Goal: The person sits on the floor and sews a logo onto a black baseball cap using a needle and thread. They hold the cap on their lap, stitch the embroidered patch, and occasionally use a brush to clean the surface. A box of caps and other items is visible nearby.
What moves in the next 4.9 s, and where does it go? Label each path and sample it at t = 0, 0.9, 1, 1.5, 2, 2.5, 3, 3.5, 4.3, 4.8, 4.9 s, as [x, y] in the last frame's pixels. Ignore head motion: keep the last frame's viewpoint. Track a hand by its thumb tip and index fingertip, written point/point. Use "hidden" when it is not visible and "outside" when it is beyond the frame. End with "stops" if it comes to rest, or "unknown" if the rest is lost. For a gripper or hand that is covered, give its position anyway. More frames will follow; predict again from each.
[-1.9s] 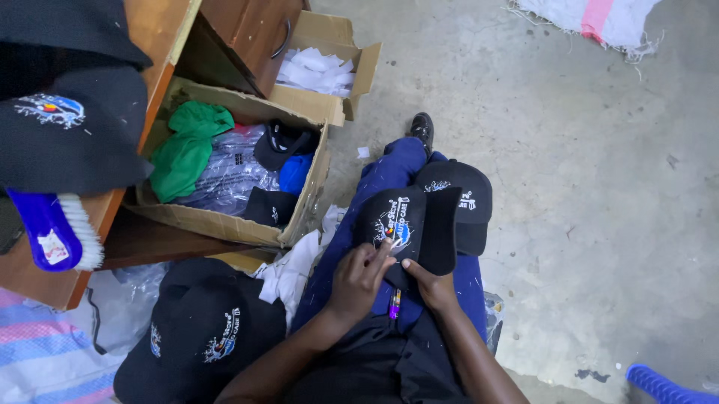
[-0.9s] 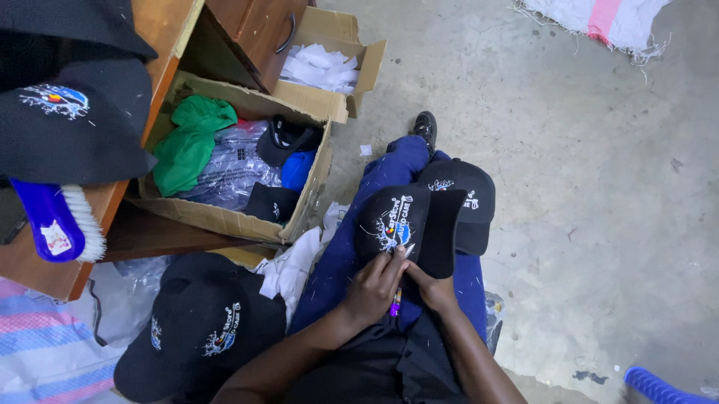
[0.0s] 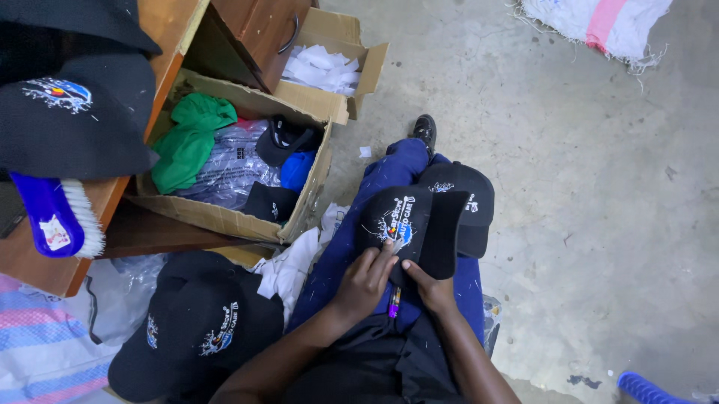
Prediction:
pink thread snips: [391, 249] [381, 255] [381, 255] [379, 258] [381, 260] [381, 255] [380, 254] [378, 246] [380, 246] [380, 248] [381, 252]
left hand: [397, 266]/[394, 248] [384, 272]/[384, 250] [384, 271]/[385, 249] [380, 276]/[384, 252] [383, 276]/[381, 252] [384, 276]/[382, 250] [385, 274]/[380, 249] [381, 263]/[379, 241] [383, 263]/[382, 240] [383, 265]/[386, 237] [379, 266]/[389, 247]
right hand: [402, 268]/[409, 253] [403, 265]/[400, 248] [402, 268]/[401, 247] [416, 273]/[415, 254] [413, 267]/[408, 255] [416, 275]/[411, 261] [410, 270]/[401, 259] [420, 280]/[412, 265] [413, 265]/[416, 241] [430, 262]/[443, 233] [436, 255]/[453, 229]

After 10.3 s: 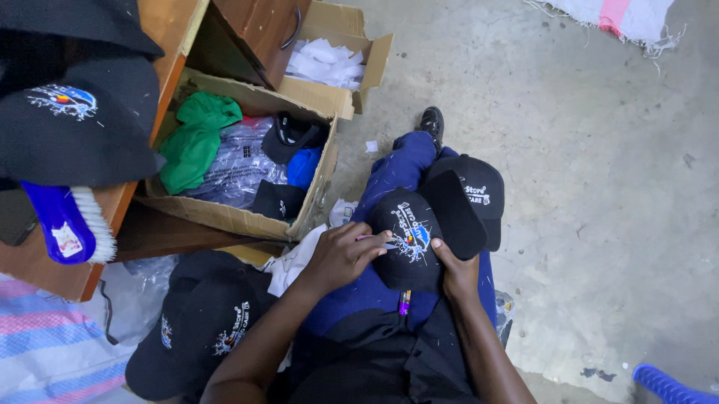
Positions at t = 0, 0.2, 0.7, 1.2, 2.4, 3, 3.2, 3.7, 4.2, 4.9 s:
right hand: [439, 246]/[460, 230] [438, 245]/[459, 230] [438, 244]/[458, 230] [440, 244]/[459, 229] [439, 243]/[459, 226] [439, 243]/[457, 228] [438, 240]/[457, 227] [439, 243]/[457, 229] [438, 243]/[458, 227] [435, 271]/[451, 244]

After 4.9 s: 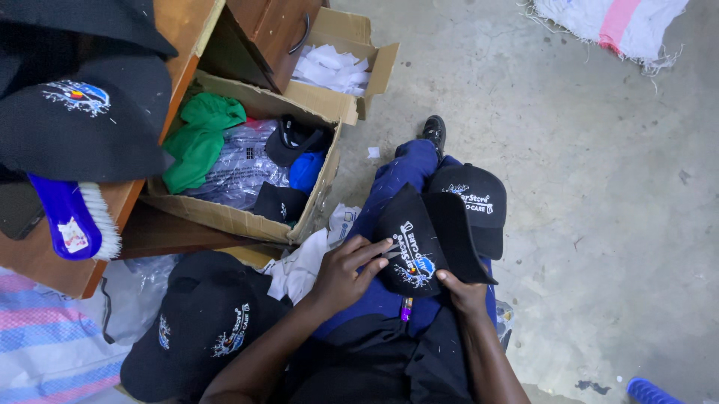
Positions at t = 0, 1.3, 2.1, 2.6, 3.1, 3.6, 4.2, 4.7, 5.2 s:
pink thread snips: [389, 252] [381, 248] [381, 248] [381, 244] [383, 246] [374, 255] [381, 237] [385, 242] [393, 256]
left hand: [387, 265]/[393, 245] [382, 262]/[386, 245] [386, 262]/[388, 246] [384, 259]/[388, 244] [389, 257]/[394, 247] [393, 275]/[386, 238] [375, 253]/[380, 230] [385, 257]/[392, 239] [389, 271]/[394, 247]
right hand: [437, 277]/[454, 251] [437, 276]/[451, 255] [434, 280]/[451, 252] [437, 276]/[452, 252] [433, 280]/[450, 253] [438, 277]/[454, 252] [439, 276]/[455, 252] [439, 277]/[454, 252] [446, 257]/[466, 235]

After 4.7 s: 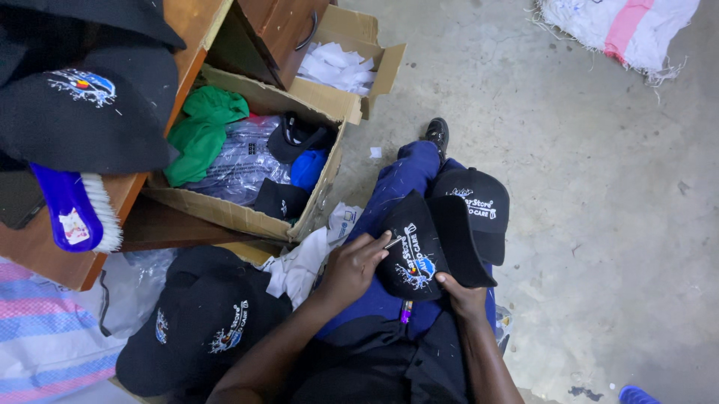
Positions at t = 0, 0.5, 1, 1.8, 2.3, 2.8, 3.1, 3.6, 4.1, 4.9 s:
black embroidered baseball cap: [430, 246] [433, 240] [435, 241] [436, 240] [454, 225] [444, 245] [435, 239] [426, 238] [428, 247] [441, 237]
pink thread snips: [388, 244] [395, 258] [400, 253] [441, 251] [466, 249] [451, 285] [444, 283] [432, 295] [442, 291] [444, 284]
blue brush with white bristles: [76, 210] [76, 210] [76, 210] [76, 210] [76, 210] [76, 210] [60, 208] [412, 270] [399, 225] [323, 204]
left hand: [388, 259]/[395, 241] [391, 273]/[397, 249] [395, 268]/[405, 248] [377, 203]/[371, 176] [458, 285]/[464, 258] [217, 195]/[203, 187] [101, 227]/[43, 218] [396, 299]/[403, 277] [378, 238]/[381, 221] [330, 230]/[320, 222]
right hand: [439, 280]/[456, 256] [447, 260]/[469, 239] [450, 260]/[472, 242] [469, 258]/[477, 247] [463, 262]/[467, 255] [457, 264]/[477, 249] [447, 259]/[463, 241] [439, 270]/[444, 247] [442, 274]/[444, 259] [448, 266]/[456, 249]

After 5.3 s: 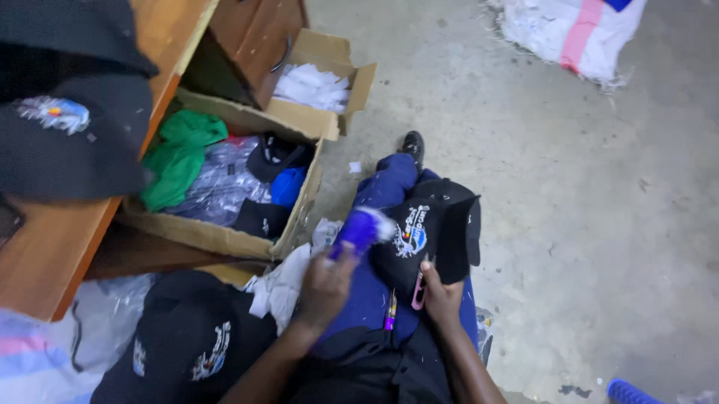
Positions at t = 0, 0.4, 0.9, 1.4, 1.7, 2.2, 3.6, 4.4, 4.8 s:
black embroidered baseball cap: [422, 241] [436, 226] [426, 231] [449, 221] [441, 223] [428, 224] [437, 233] stops
pink thread snips: [420, 287] [421, 272] [419, 277] [431, 267] [425, 270] [419, 257] [401, 244] stops
blue brush with white bristles: [362, 232] [397, 247] [374, 215] [399, 317] [404, 338] [409, 305] stops
left hand: [351, 263]/[349, 250] [378, 276]/[378, 264] [367, 250]/[357, 232] [381, 333]/[395, 316] [383, 348]/[397, 336] [422, 281]/[426, 271] [389, 260]/[400, 237] [403, 261]/[405, 244] [399, 259]/[402, 244]
right hand: [432, 264]/[438, 247] [433, 267]/[435, 255] [428, 272]/[431, 260] [445, 257]/[458, 230] [438, 259]/[452, 228] [423, 265]/[421, 262] [419, 269]/[419, 249] [427, 265]/[422, 249] [419, 261]/[412, 247]

